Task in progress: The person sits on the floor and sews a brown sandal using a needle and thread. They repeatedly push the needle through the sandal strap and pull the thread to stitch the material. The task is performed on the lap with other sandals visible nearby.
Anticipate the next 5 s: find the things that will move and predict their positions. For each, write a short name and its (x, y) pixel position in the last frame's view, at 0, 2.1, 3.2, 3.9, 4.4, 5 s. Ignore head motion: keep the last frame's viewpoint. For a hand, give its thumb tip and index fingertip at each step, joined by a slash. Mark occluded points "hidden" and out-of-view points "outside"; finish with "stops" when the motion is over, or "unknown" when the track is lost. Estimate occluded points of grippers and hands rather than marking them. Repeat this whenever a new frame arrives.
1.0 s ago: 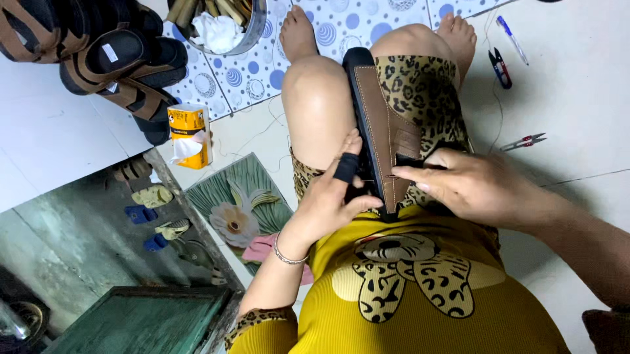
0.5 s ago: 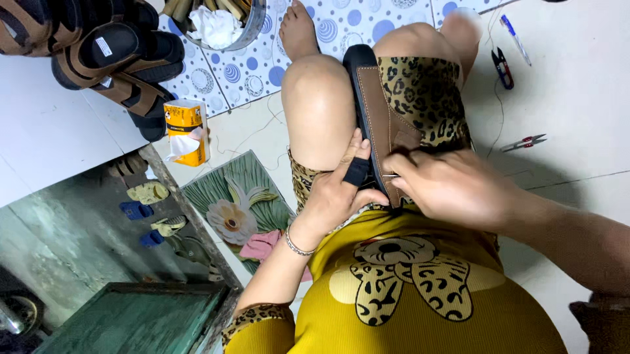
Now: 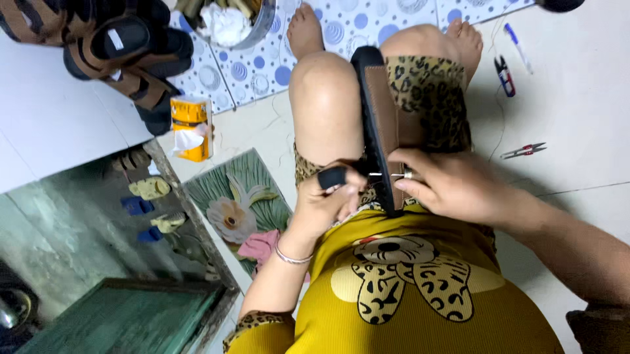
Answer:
brown sandal with black sole: (380, 133) (396, 161) (392, 148) (387, 142) (396, 142) (392, 141)
sewing awl needle: (404, 176) (485, 189) (416, 189) (392, 187) (424, 189) (437, 197)
tan sewing thread: (366, 187) (377, 192) hidden (366, 187) (387, 191) (396, 186)
left hand: (356, 193)/(358, 188) (348, 198)/(372, 183) (381, 217)/(369, 152) (380, 208)/(365, 155) (378, 204)/(381, 189) (407, 216)/(401, 222)
right hand: (404, 183)/(390, 155) (465, 181)/(466, 195) (438, 208)/(407, 190) (397, 201)/(384, 176) (418, 198)/(407, 186) (422, 197)/(405, 200)

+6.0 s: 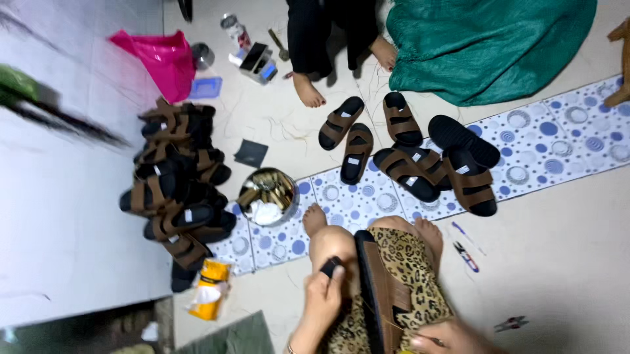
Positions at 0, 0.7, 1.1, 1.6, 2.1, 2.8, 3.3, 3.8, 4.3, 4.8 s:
sewing awl needle: (433, 341) (440, 295) (443, 273) (442, 269) (439, 266) stops
tan sewing thread: (399, 325) (393, 309) (390, 302) (408, 304) (417, 287) (417, 282) (417, 281) (416, 283) (410, 297) (408, 294)
left hand: (341, 271)/(350, 263) (287, 261)/(293, 273) (303, 266)/(301, 260) (362, 290)/(361, 286) (405, 323)/(377, 318) (403, 321)/(380, 317) (402, 320)/(380, 316) (386, 316)/(368, 299) (386, 314)/(357, 322) (374, 315)/(362, 310)
right hand: (411, 342)/outside (423, 275)/(418, 292) (429, 270)/(426, 283) (425, 268)/(425, 279) (422, 264)/(423, 276) (422, 262)/(420, 272) stops

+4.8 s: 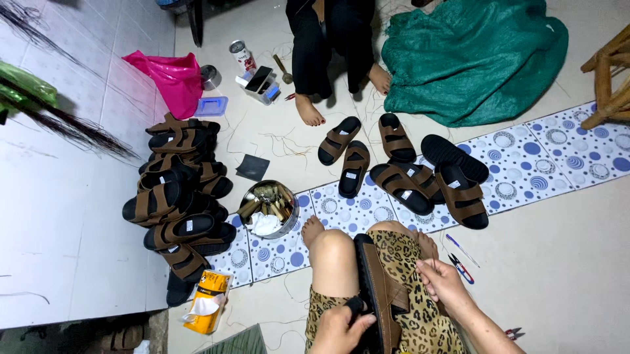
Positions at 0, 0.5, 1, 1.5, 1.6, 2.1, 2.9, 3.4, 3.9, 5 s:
sewing awl needle: (435, 268) (457, 286) (405, 314) (405, 316) (401, 314) (394, 314) (419, 306) (484, 281) (545, 258) hidden
tan sewing thread: (404, 299) (386, 307) (366, 317) (366, 317) (366, 317) (366, 317) (384, 311) (365, 306) (372, 322) (339, 291)
left hand: (372, 320)/(359, 317) (345, 310)/(336, 290) (378, 339)/(363, 282) (382, 341)/(363, 283) (381, 341)/(362, 284) (353, 326)/(354, 329) (350, 308)/(350, 293) (352, 319)/(352, 308) outside (289, 264)/(281, 260)
right hand: (419, 267)/(419, 277) (454, 296)/(447, 275) (414, 332)/(390, 318) (431, 341)/(393, 320) (422, 334)/(389, 317) (391, 324)/(382, 300) (401, 314)/(402, 322) (409, 322)/(388, 308) (527, 253)/(522, 248) (433, 289)/(429, 290)

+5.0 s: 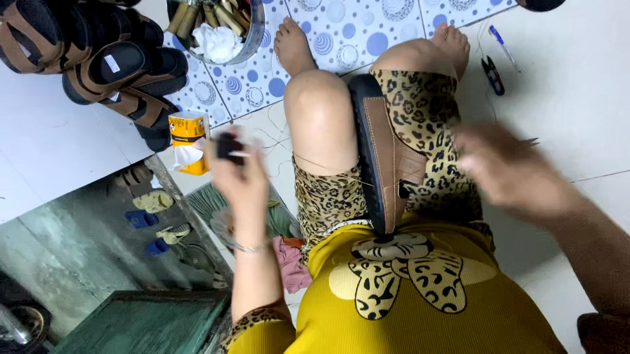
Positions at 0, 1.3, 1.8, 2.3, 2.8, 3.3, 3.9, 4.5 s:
brown sandal with black sole: (382, 155) (380, 156) (381, 160) (381, 163) (379, 165) (379, 170) (378, 165) (378, 165)
sewing awl needle: hidden (402, 182) (481, 178) (442, 211) (435, 217) (437, 220) (606, 90) (423, 214)
tan sewing thread: (333, 171) (366, 197) (392, 185) (368, 186) (368, 187) (366, 193) (392, 186) (332, 181)
left hand: (258, 146)/(245, 140) (342, 214)/(350, 212) (346, 189)/(342, 178) (349, 193)/(334, 165) (354, 198)/(351, 180) (352, 205)/(355, 191) (281, 186)/(280, 180) (229, 152)/(254, 155)
right hand: (465, 161)/(457, 159) (399, 196)/(388, 170) (465, 193)/(446, 166) (413, 220)/(413, 218) (407, 244)/(408, 234) (406, 238)/(397, 237) (576, 75)/(566, 96) (426, 226)/(420, 224)

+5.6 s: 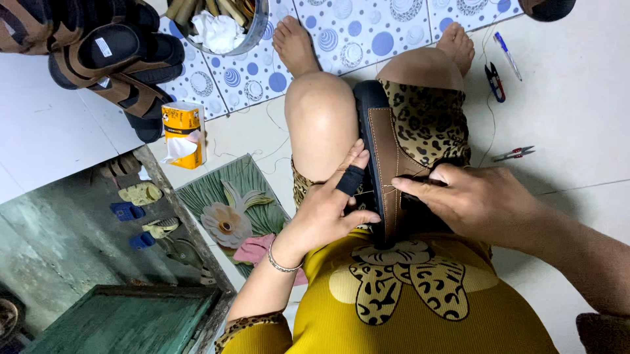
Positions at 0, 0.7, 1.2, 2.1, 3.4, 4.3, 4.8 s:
sewing awl needle: (417, 183) (405, 180) (442, 184) hidden hidden hidden hidden
tan sewing thread: (368, 192) (367, 192) (391, 187) (389, 185) (326, 168) stops
left hand: (380, 224)/(367, 157) (338, 210)/(343, 211) (321, 181)/(316, 165) (335, 230)/(341, 238) outside outside unknown
right hand: (434, 208)/(400, 186) (395, 194)/(383, 162) (414, 202)/(410, 206) (529, 106)/(533, 88) (447, 137)/(441, 136) (455, 130)/(451, 131) (459, 127)/(454, 129)

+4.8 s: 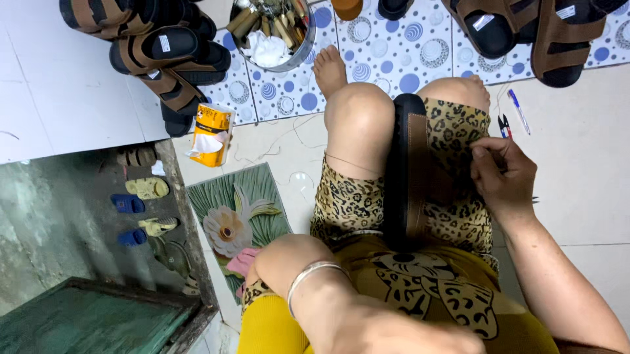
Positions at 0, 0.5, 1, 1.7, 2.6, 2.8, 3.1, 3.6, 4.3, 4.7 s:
brown sandal with black sole: (408, 171) (408, 171) (408, 171) (408, 171) (412, 169) (414, 166) (416, 159) (419, 159) (427, 151) (427, 151)
sewing awl needle: hidden hidden hidden hidden (436, 187) (435, 186) (431, 183) (425, 183) (460, 185) (455, 183)
tan sewing thread: (356, 165) (353, 161) (356, 160) (356, 165) (419, 174) (419, 174) (419, 174) (403, 177) (425, 175) (408, 174)
right hand: (481, 150)/(475, 152) (481, 150)/(476, 154) (484, 149)/(479, 151) (484, 150)/(478, 151) (446, 207)/(422, 181) (440, 205)/(419, 183) (456, 204)/(418, 183) (417, 195)/(408, 168) (444, 195)/(438, 197) (443, 170)/(424, 179)

